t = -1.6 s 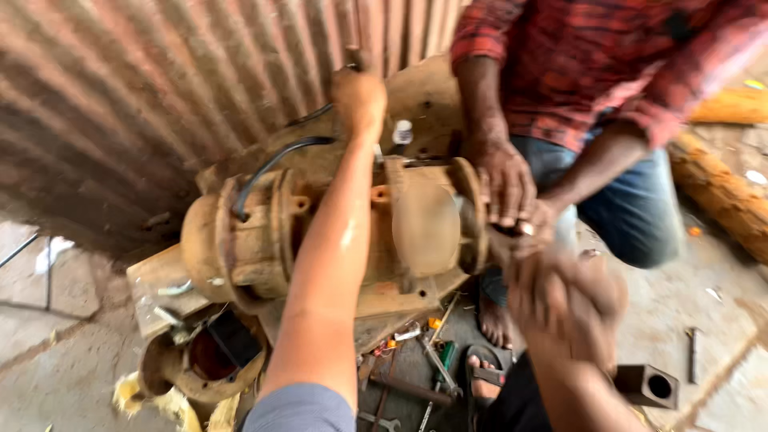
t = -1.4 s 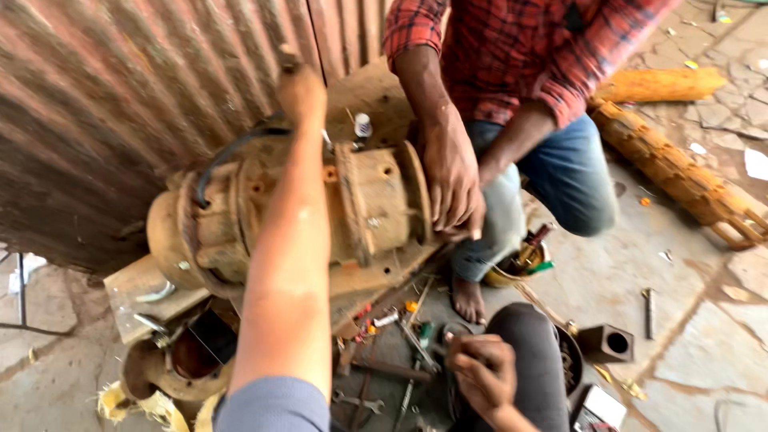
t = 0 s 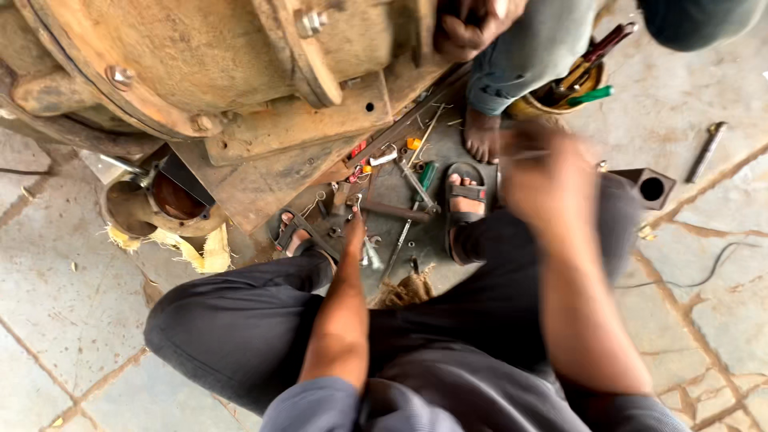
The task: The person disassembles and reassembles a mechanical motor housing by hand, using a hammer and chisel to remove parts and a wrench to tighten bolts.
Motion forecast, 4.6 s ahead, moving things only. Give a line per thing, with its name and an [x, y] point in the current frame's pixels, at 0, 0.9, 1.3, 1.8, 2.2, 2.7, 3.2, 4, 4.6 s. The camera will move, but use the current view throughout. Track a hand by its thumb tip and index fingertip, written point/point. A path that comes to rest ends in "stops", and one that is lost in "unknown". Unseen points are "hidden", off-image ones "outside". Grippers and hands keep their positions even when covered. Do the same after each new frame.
rusty tan electric motor: [210, 60] [210, 60] [210, 60] [210, 60] outside [238, 10] outside stops
dark steel ring wrench: [418, 186] [380, 184] [349, 35] [333, 20] [355, 10] [394, 54] [331, 28] [382, 191] [395, 202]
left hand: [354, 201]/[363, 216] [315, 116]/[326, 119] [279, 33]/outside [300, 54]/outside [328, 71]/outside [322, 88]/outside [115, 100]/[119, 26] [171, 157]/[207, 152] [360, 114]/[351, 68]
right hand: [516, 148]/[514, 145] [376, 183]/[379, 182] [363, 96]/[357, 65] [352, 69]/[354, 96] [374, 60]/[382, 98] [414, 86]/[415, 126] [357, 75]/[355, 109] [385, 195]/[395, 199] [418, 219]/[413, 205]

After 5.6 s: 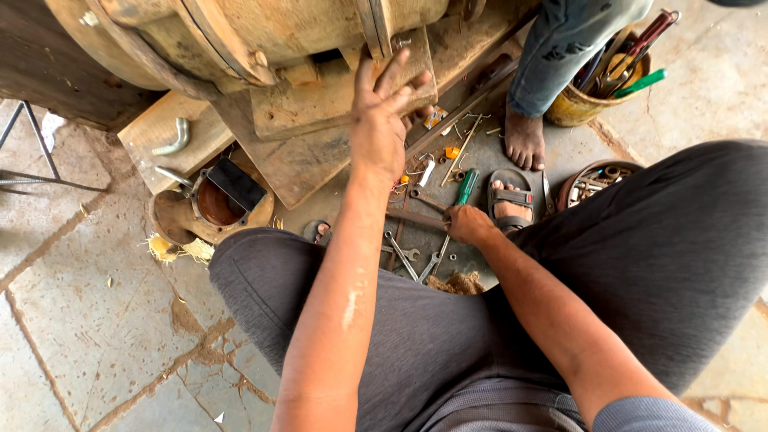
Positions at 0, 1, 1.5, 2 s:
rusty tan electric motor: [282, 36] outside outside outside
dark steel ring wrench: [432, 204] [422, 161] [422, 161] hidden
left hand: [399, 91]/[366, 52] outside outside outside
right hand: [447, 227]/[446, 220] outside outside outside

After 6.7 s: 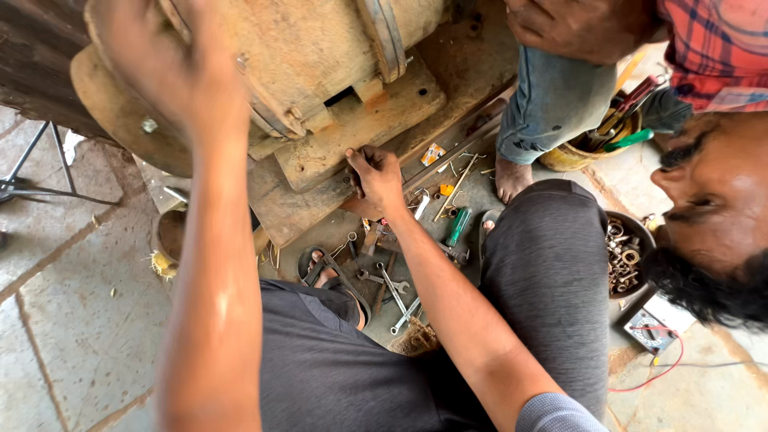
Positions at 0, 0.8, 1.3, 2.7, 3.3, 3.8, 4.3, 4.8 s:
rusty tan electric motor: [306, 60] [306, 60] [300, 55] [330, 40] [328, 63] [347, 55] [339, 31] [367, 56]
left hand: [192, 10]/outside [102, 143]/[122, 146] [105, 147]/[100, 120] [161, 50]/[187, 50] [170, 120]/[201, 110] [220, 174]/[240, 156] [192, 200]/[166, 175] [306, 183]/[223, 211]
right hand: [348, 150]/[351, 170] [329, 83]/[352, 116] [312, 254]/[335, 241] outside outside outside outside outside

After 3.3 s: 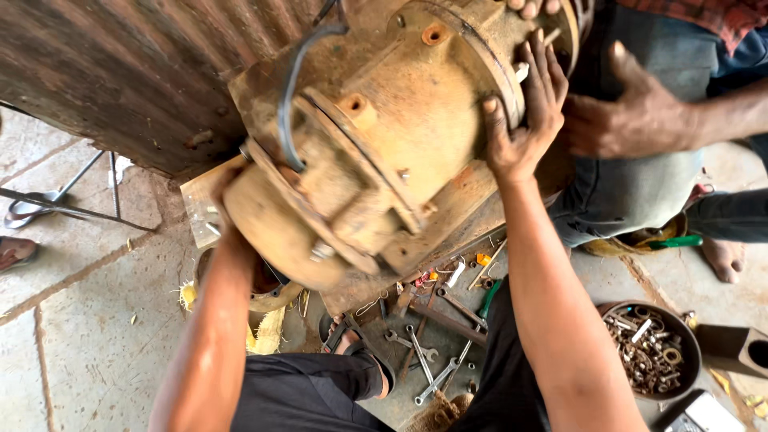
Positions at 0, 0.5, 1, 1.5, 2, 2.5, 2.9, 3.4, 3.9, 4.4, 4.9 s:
rusty tan electric motor: [402, 138] [427, 136] [415, 106] [442, 134] [420, 134] [383, 145] [325, 129] [304, 144] [286, 141] stops
reddish pump impeller: hidden hidden hidden outside outside outside [502, 87] [475, 210] [460, 220] [455, 231] [453, 238]
left hand: [233, 165]/[261, 156] [283, 230]/[301, 211] [280, 275]/[244, 237] [398, 275]/[298, 281] [386, 268]/[303, 286] [274, 239]/[237, 241] [179, 153]/[167, 164] [168, 89]/[178, 101] [434, 243]/[470, 217] [437, 238]/[455, 206] [427, 220]/[461, 188]
right hand: [490, 100]/[529, 44] [516, 95]/[535, 34] [523, 96]/[525, 77] outside outside outside [534, 95]/[519, 102] [467, 237]/[482, 230] [426, 247]/[469, 176] [458, 201]/[483, 156] [418, 266]/[445, 205]

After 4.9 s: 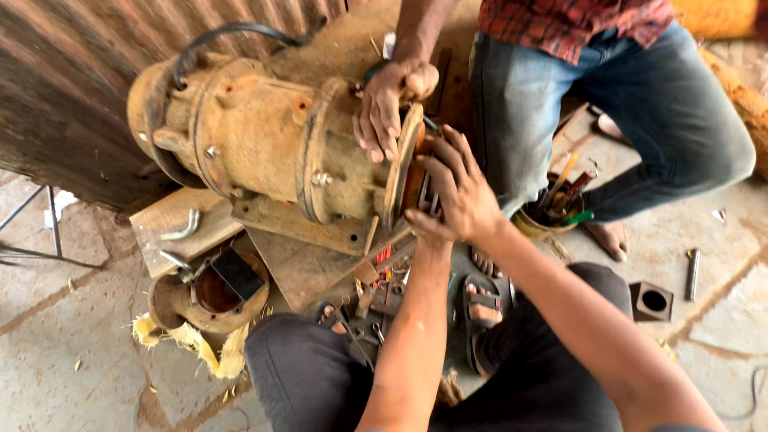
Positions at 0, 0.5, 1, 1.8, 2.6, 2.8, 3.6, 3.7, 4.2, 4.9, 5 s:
rusty tan electric motor: [266, 142] [266, 142] [266, 142] [250, 129] [220, 129] [220, 135] [225, 130] [226, 127] stops
reddish pump impeller: [432, 186] [437, 179] [437, 158] stops
left hand: [403, 194]/[427, 166] [414, 188]/[437, 173] [384, 205]/[389, 191] [440, 201]/[394, 138] [414, 202]/[380, 147] [421, 208]/[386, 150] [418, 199]/[380, 147] [422, 197]/[382, 144] [430, 192]/[390, 140] stops
right hand: [410, 206]/[427, 153] [431, 189]/[446, 133] [504, 141]/[500, 153] [427, 258]/[430, 258] [450, 179]/[467, 151] [446, 180]/[462, 156] [443, 177]/[457, 151] [441, 176]/[454, 152] [446, 161]/[452, 162] [447, 177]/[464, 145] [444, 176]/[456, 146]

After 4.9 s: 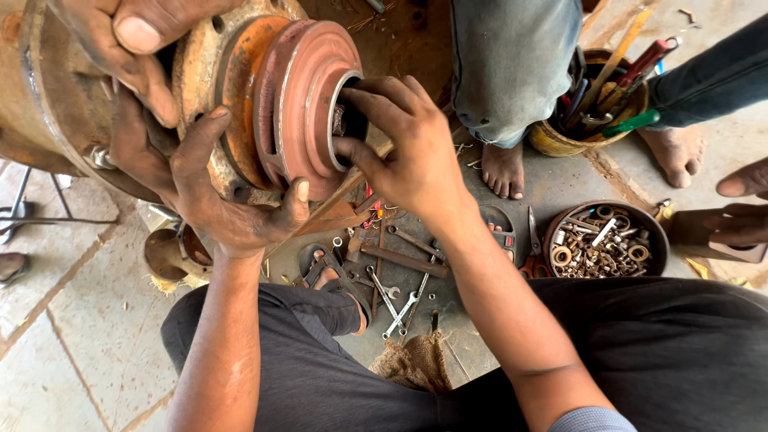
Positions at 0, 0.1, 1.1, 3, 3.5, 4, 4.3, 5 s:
rusty tan electric motor: [132, 102] [129, 100] [134, 92] hidden [273, 213] [260, 199] [254, 200] hidden
metal shaft nut: [340, 120] [338, 118] [342, 124] hidden hidden [301, 120] [304, 120] hidden
right hand: [338, 144]/[343, 89] [340, 141]/[344, 90] [340, 147]/[336, 102] [303, 122]/[314, 111] [292, 138]/[305, 114] [309, 109]/[316, 140] [300, 127]/[310, 117] [307, 107]/[324, 127]

